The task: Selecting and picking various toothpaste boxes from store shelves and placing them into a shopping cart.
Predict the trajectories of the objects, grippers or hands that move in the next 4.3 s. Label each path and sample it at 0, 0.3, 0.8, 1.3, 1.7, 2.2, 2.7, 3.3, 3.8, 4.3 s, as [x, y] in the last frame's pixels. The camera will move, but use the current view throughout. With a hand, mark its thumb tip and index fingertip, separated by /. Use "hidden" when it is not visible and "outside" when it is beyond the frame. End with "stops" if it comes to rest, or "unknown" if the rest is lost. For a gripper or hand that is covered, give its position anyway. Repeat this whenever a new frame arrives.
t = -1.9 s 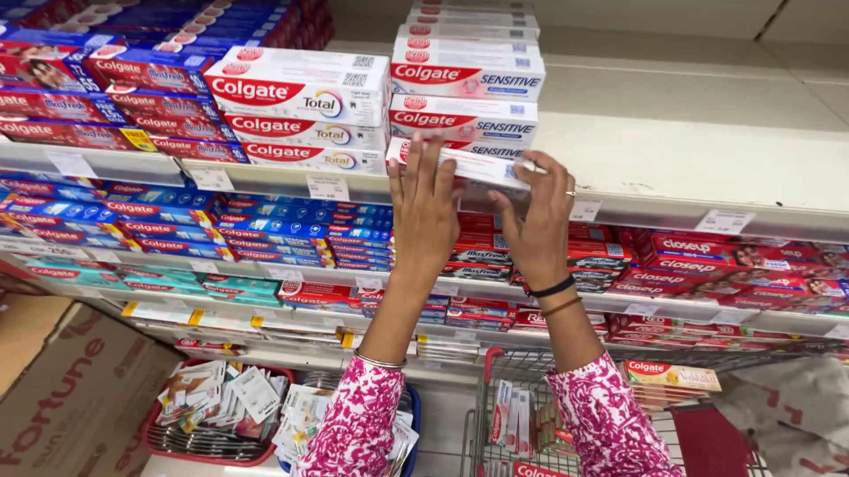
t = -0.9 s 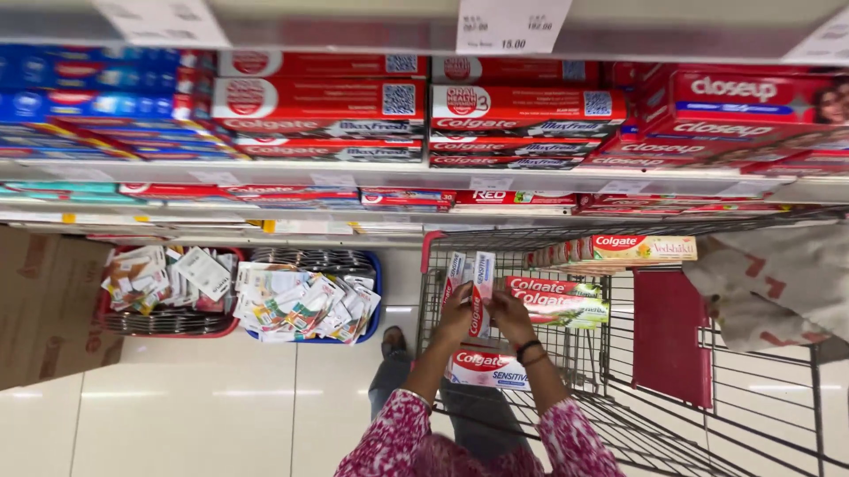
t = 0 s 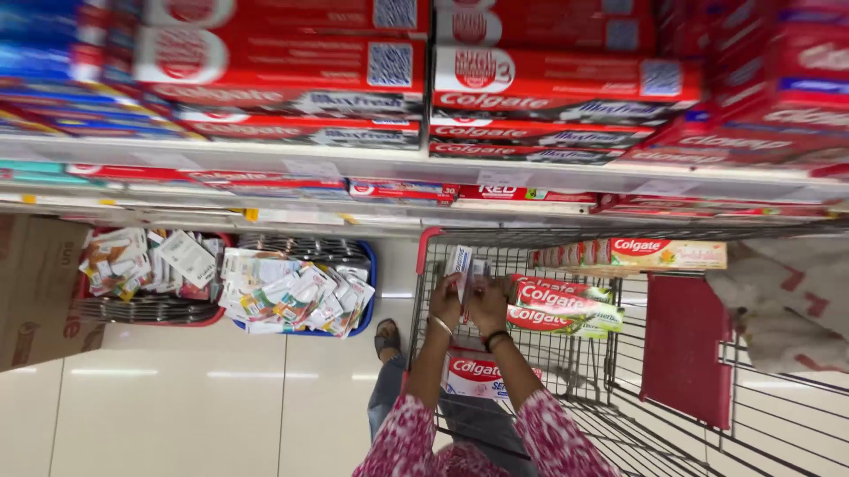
white Colgate Sensitive toothpaste box: hidden hidden hidden hidden [550, 269] [478, 278] [463, 274] [459, 296] stops
left hand: [452, 288]/[461, 277] [441, 269]/[453, 261] outside unknown
right hand: [470, 292]/[469, 284] [488, 279]/[488, 254] unknown

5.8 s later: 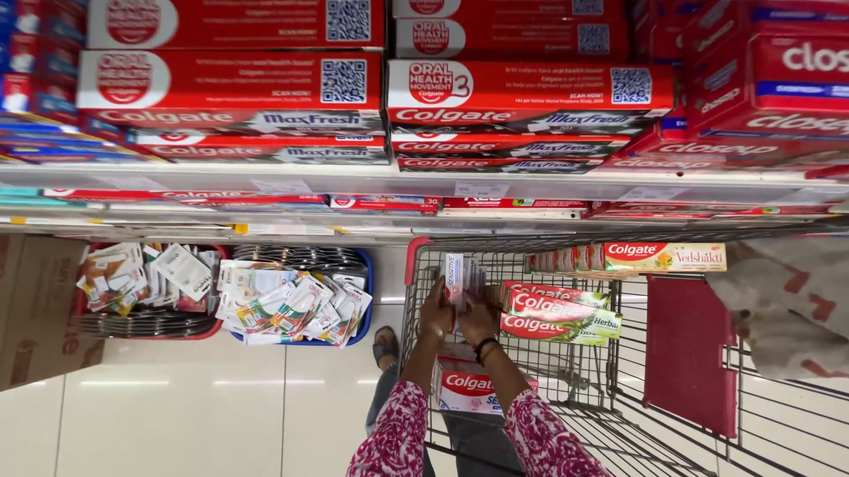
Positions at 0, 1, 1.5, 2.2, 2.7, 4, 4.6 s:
white Colgate Sensitive toothpaste box: [455, 285] outside hidden hidden hidden hidden hidden
white Colgate Sensitive toothpaste box: hidden hidden hidden [494, 286] [462, 302] [450, 341] [450, 341]
left hand: [447, 299]/[443, 275] [298, 294]/[298, 265] unknown
right hand: [462, 312]/[463, 290] [458, 242]/[456, 213] unknown

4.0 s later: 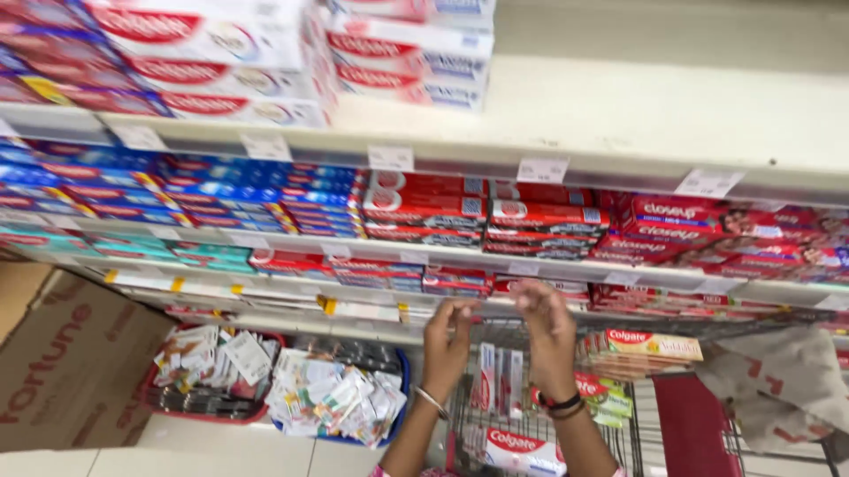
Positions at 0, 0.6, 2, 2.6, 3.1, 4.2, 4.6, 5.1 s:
white Colgate Sensitive toothpaste box: [411, 50] [414, 47] [502, 383] [500, 374] [500, 374] hidden hidden hidden
white Colgate Sensitive toothpaste box: [410, 87] [410, 87] [410, 87] [410, 87] [410, 87] [565, 285] [503, 367] [490, 376]
left hand: [468, 308]/[477, 306] [411, 114]/[421, 41] [491, 397]/[494, 372] [488, 370]/[498, 350] [426, 154]/[427, 115] [547, 322]/[538, 267] [496, 394]/[494, 368] [480, 385]/[480, 373]
right hand: [526, 302]/[523, 286] [464, 105]/[502, 57] [503, 393]/[509, 379] [518, 349]/[522, 334] [491, 141]/[500, 126] [574, 282]/[596, 272] [513, 388]/[512, 368] [502, 400]/[500, 375]

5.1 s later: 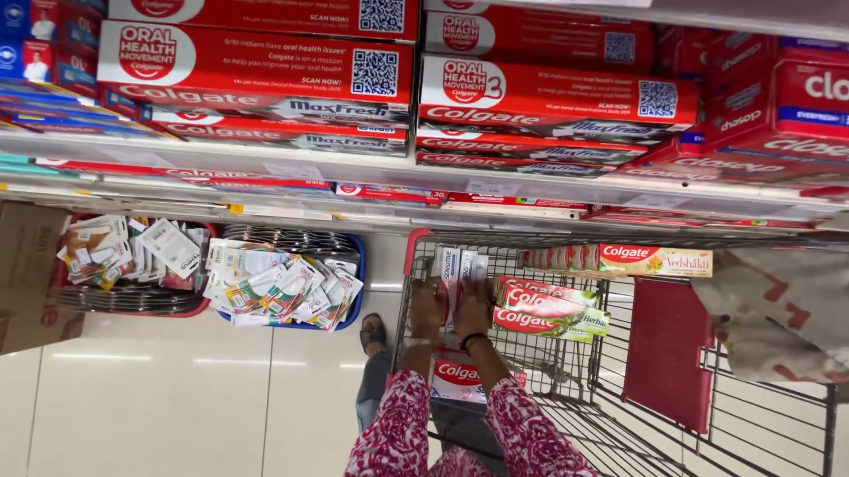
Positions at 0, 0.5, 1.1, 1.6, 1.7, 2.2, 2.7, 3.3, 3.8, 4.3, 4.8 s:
white Colgate Sensitive toothpaste box: hidden hidden hidden hidden hidden [504, 296] [469, 284] [463, 278] [450, 337] stops
right hand: [463, 307]/[462, 278] [485, 268]/[481, 250] unknown

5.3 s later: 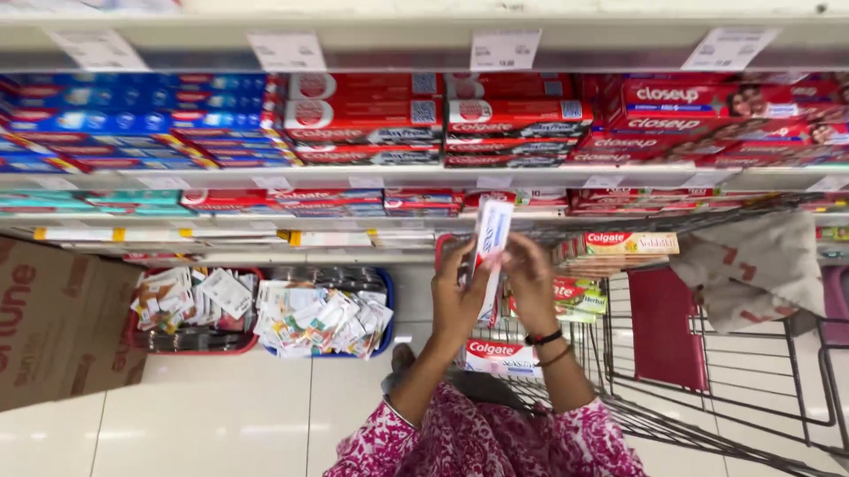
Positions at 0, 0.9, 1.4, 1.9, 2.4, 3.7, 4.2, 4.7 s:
white Colgate Sensitive toothpaste box: [488, 258] [488, 295] [469, 309] [469, 309] [469, 309] hidden hidden hidden
white Colgate Sensitive toothpaste box: outside outside outside outside outside [467, 297] stops
left hand: [487, 262]/[476, 239] [474, 310]/[477, 298] [417, 223]/[419, 210] outside [348, 0]/outside [454, 301]/[456, 295] [460, 292]/[461, 281] [428, 149]/[407, 107]
right hand: [503, 256]/[508, 234] [489, 318]/[487, 298] [481, 204]/[488, 184] outside outside [482, 323]/[477, 294] [482, 296]/[477, 275] [482, 131]/[480, 116]

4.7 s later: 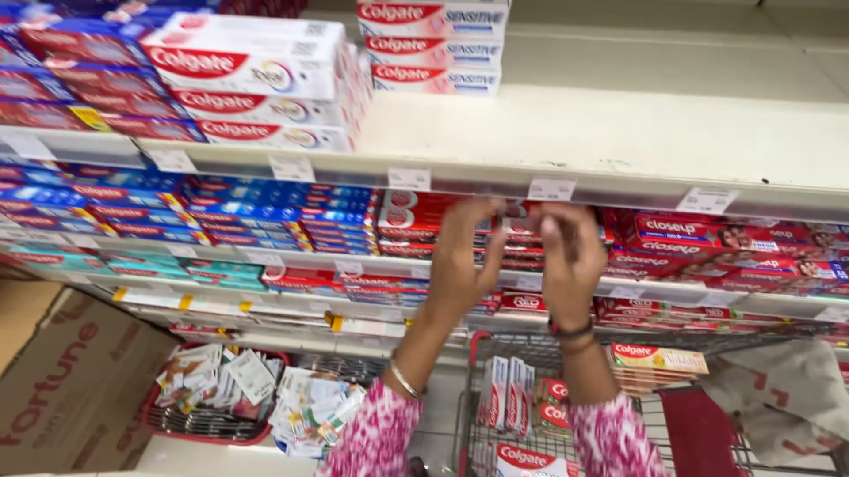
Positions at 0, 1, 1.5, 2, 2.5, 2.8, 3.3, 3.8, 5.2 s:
white Colgate Sensitive toothpaste box: [432, 15] [544, 75] [540, 346] [506, 392] [504, 385] stops
bunch of white Colgate Sensitive toothpaste boxes: [435, 56] [435, 56] [435, 56] [435, 56] [435, 56] [435, 56] [435, 56] [425, 33] [446, 55]
left hand: [503, 231]/[493, 199] [509, 117]/[503, 75] [541, 356]/[526, 342] [499, 400]/[492, 385] [498, 375]/[497, 363] [519, 322]/[516, 306] [445, 94]/[421, 23] [446, 106]/[417, 22] [448, 102]/[458, 49]
right hand: [546, 221]/[544, 211] [567, 117]/[599, 100] [559, 352]/[557, 331] [513, 419]/[510, 393] [526, 381]/[525, 363] [557, 301]/[556, 287] [476, 100]/[528, 34] [465, 97]/[509, 5] [494, 60]/outside

